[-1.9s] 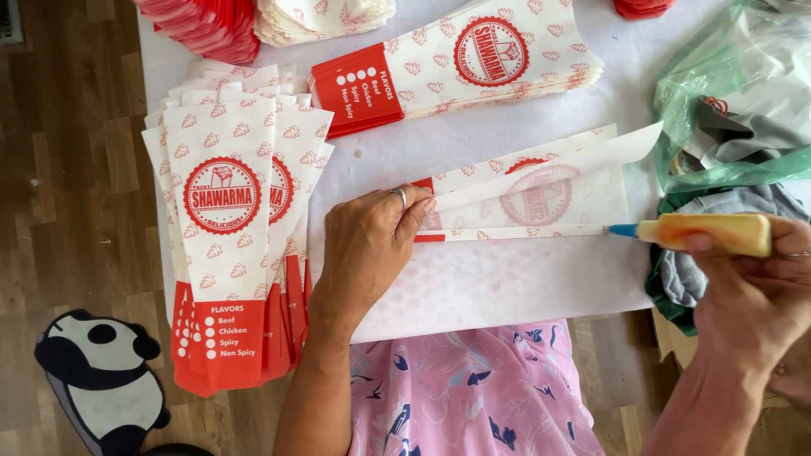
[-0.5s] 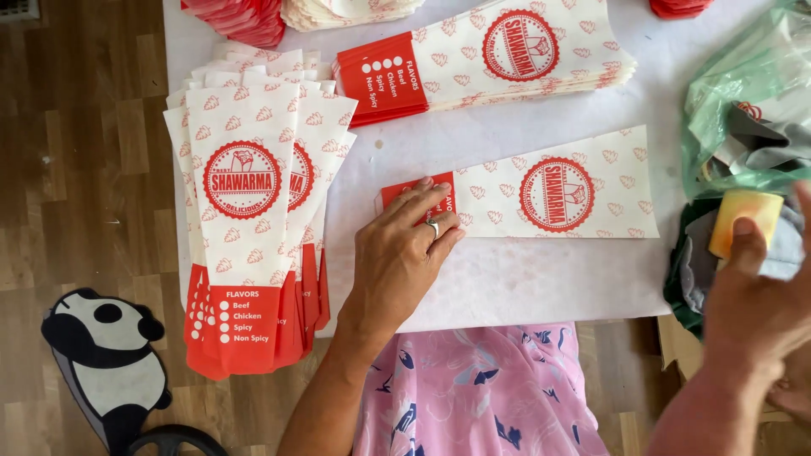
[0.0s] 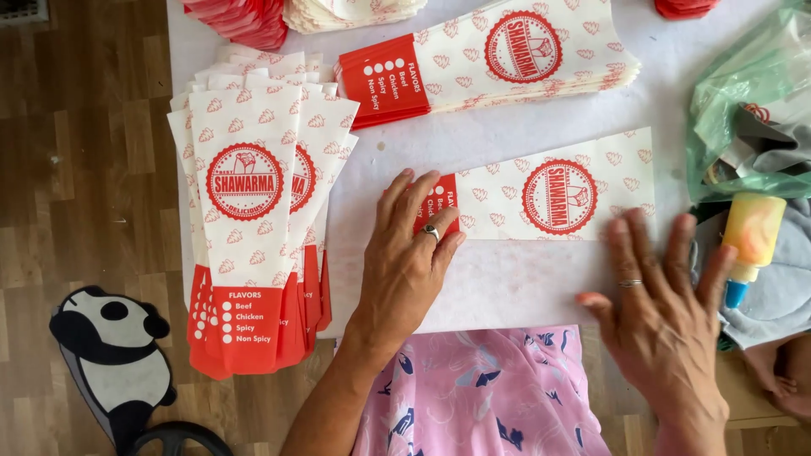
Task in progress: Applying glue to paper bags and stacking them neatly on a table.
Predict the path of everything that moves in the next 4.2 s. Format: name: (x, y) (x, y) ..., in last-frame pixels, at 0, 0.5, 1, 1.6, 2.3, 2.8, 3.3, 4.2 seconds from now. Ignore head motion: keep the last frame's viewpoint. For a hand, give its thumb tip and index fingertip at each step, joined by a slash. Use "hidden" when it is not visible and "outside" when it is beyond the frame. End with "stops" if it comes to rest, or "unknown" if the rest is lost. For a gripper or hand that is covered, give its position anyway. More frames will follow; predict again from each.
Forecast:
yellow glue bottle with blue tip: (750, 241) (750, 241) (750, 241) (750, 241) (651, 261) (728, 249) (653, 248) (741, 258)
red and white shawarma paper bag: (530, 200) (522, 201) (491, 316) (237, 230) (251, 227) stops
red and white shawarma paper bag: (489, 58) (489, 58) (484, 58) (518, 215) (525, 215) (530, 215) (527, 210) (521, 214)
left hand: (462, 227)/(451, 211) (441, 271)/(443, 216) (420, 333)/(419, 307) (324, 254)/(313, 219) (458, 225)/(454, 234) (453, 222)/(450, 230) (454, 217)/(453, 216) (476, 282)/(487, 251)
right hand: (576, 302)/(617, 224) (604, 277)/(631, 223) (529, 106)/(522, 64) (621, 247)/(631, 221) (632, 266)/(661, 249) (705, 239)/(744, 268) (638, 245)/(668, 259) (753, 242)/(795, 212)

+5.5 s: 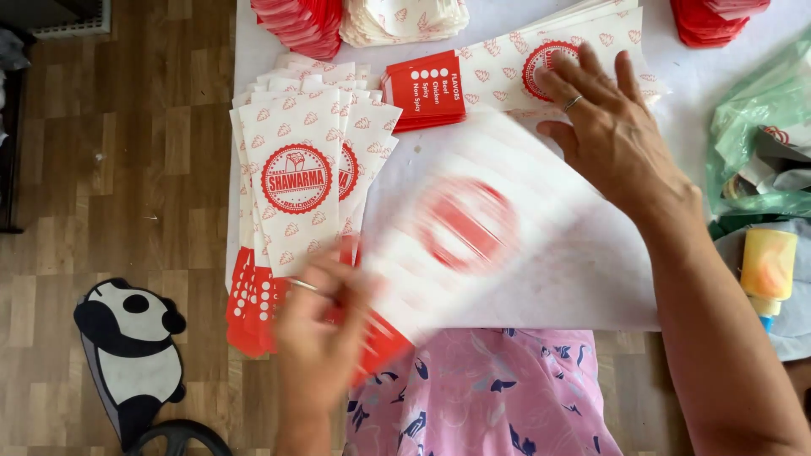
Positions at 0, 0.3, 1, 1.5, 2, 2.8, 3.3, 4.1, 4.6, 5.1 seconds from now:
yellow glue bottle with blue tip: (767, 271) (767, 271) (752, 262) (669, 243) (761, 259) (549, 224) (621, 239) (775, 273) stops
red and white shawarma paper bag: (441, 257) (307, 203) (310, 201) (310, 201) (310, 201) (310, 201) (310, 201) (310, 201) hidden hidden
red and white shawarma paper bag: (522, 76) (544, 199) (549, 206) (558, 206) (559, 207) (557, 192) (550, 210) (535, 238) (314, 208) (299, 211)
red and white shawarma paper bag: hidden (522, 75) (522, 75) (522, 75) (522, 75) (522, 75) (522, 75) (522, 75) (542, 117) (545, 217)
left hand: (375, 284)/(361, 254) (281, 236)/(248, 207) (479, 230)/(485, 215) (479, 206)/(477, 205) (478, 200)/(473, 204) (476, 198)/(482, 197) (508, 227)/(495, 208) (529, 351)/(533, 254) (275, 229)/(256, 206) (484, 260)/(485, 231)
right hand: (548, 124)/(540, 75) (578, 232)/(553, 206) (747, 256)/(769, 247) (658, 238)/(697, 237) (759, 248)/(807, 258) (549, 235)/(584, 212) unknown

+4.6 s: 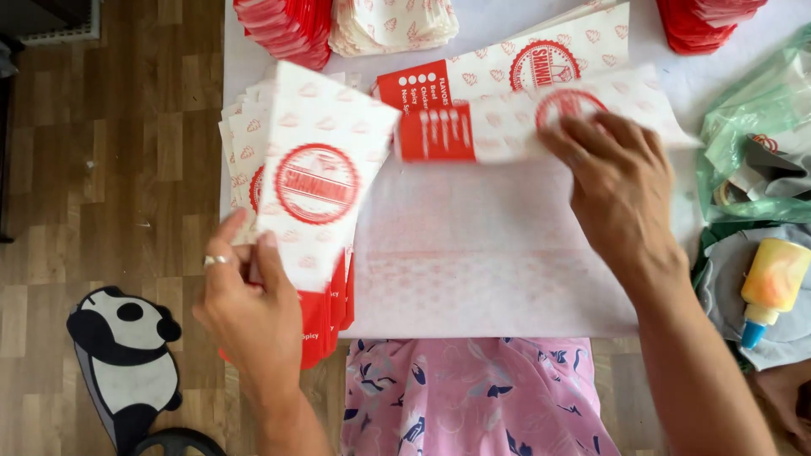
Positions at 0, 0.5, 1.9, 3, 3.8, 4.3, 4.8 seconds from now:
yellow glue bottle with blue tip: (772, 284) (770, 278) (743, 269) (790, 274) stops
red and white shawarma paper bag: (539, 124) (543, 225) (558, 226) (544, 229) stops
left hand: (270, 242)/(250, 219) (482, 269)/(482, 240) (475, 224)/(472, 227) (479, 264)/(472, 253) (453, 260)/(460, 259) (447, 263)/(459, 259) (490, 300)/(493, 260)
right hand: (578, 154)/(543, 133) (747, 266)/(800, 281) (735, 262)/(790, 275) (800, 257)/outside (640, 263)/(630, 261) (639, 259)/(631, 262) (581, 263)/(586, 246)

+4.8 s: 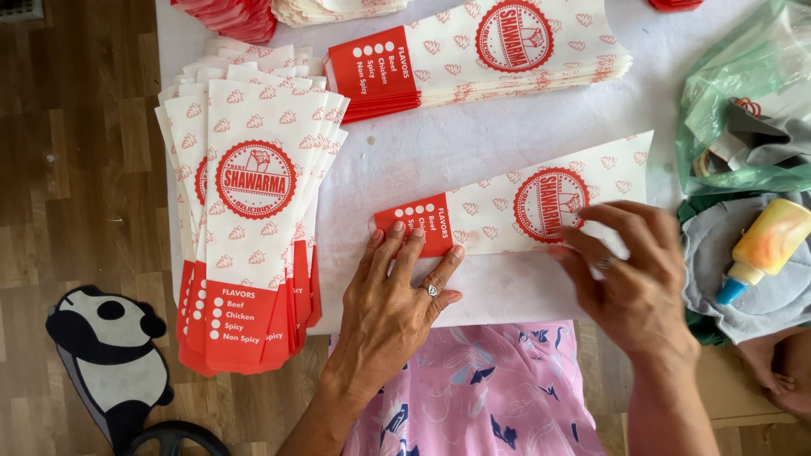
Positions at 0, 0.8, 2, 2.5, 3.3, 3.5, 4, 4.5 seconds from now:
yellow glue bottle with blue tip: (767, 244) (767, 244) (767, 244) (767, 244) (767, 244) (767, 244) (765, 241) (707, 251)
red and white shawarma paper bag: (518, 212) (519, 212) (515, 210) (515, 210) (263, 213) (236, 212) stops
red and white shawarma paper bag: (479, 49) (479, 49) (479, 49) (479, 49) (475, 52) (513, 118) (521, 203) (529, 203)
left hand: (461, 289)/(461, 247) (507, 219)/(504, 195) (429, 250)/(371, 208) (437, 251)/(364, 206) (232, 250)/(202, 232) (208, 246)/(173, 221) (455, 240)/(458, 209) (452, 213)/(454, 211)
right hand: (552, 246)/(557, 228) (538, 243)/(567, 148) (556, 230)/(623, 130) (579, 292)/(642, 202) (510, 94)/(499, 41) (556, 140)/(522, 129) (730, 244)/(779, 262) (696, 262)/(730, 239)

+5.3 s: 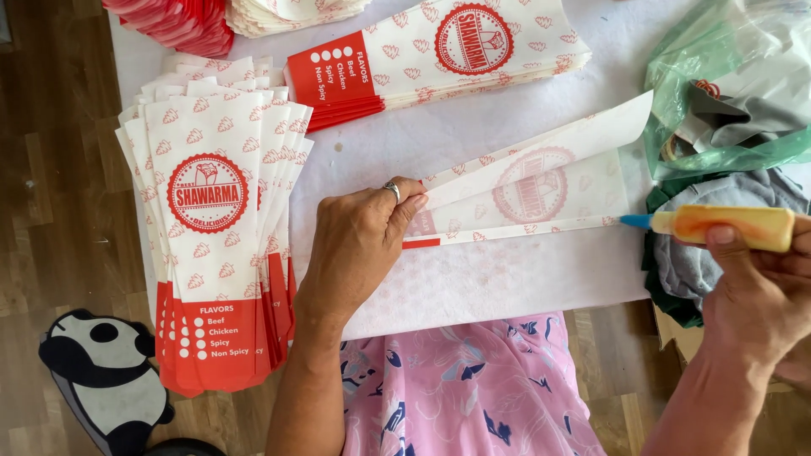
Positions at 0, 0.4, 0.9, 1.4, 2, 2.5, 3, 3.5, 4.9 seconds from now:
yellow glue bottle with blue tip: (722, 225) (547, 232) (545, 212) (722, 222) stops
red and white shawarma paper bag: (502, 198) (499, 188) (500, 185) (473, 199) stops
left hand: (420, 197)/(418, 194) (413, 186)/(409, 197) (416, 191)/(411, 197) (403, 250)/(394, 236) (381, 236)/(377, 251) (380, 236)/(383, 241) (420, 273)/(420, 238) (414, 242)/(391, 244) (373, 239)/(329, 205)
right hand: (719, 220)/(762, 226) (549, 231)/(576, 222) (557, 216)/(599, 181) (628, 218)/(625, 223) (577, 221)/(567, 221) (577, 221)/(567, 221) (494, 217)/(498, 206) (486, 230)/(492, 150) (628, 162)/(622, 116)

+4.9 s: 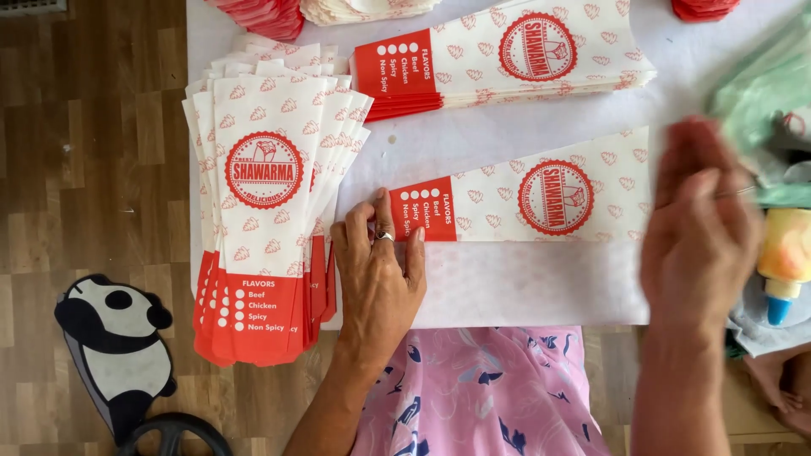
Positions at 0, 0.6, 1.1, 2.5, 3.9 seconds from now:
yellow glue bottle with blue tip: (786, 256) (786, 256) (786, 256) (631, 257) (455, 237)
red and white shawarma paper bag: (521, 203) (523, 203) (412, 264) (252, 217) (252, 217)
red and white shawarma paper bag: (503, 56) (503, 56) (502, 48) (539, 208) (530, 199)
left hand: (417, 230)/(379, 192) (477, 264)/(463, 197) (361, 295)/(359, 283) (459, 203)/(447, 212) (445, 175)/(444, 193)
right hand: (691, 178)/(686, 133) (725, 266)/(714, 219) (538, 92)/(531, 39) (624, 258)/(654, 249) (461, 240)/(480, 235)

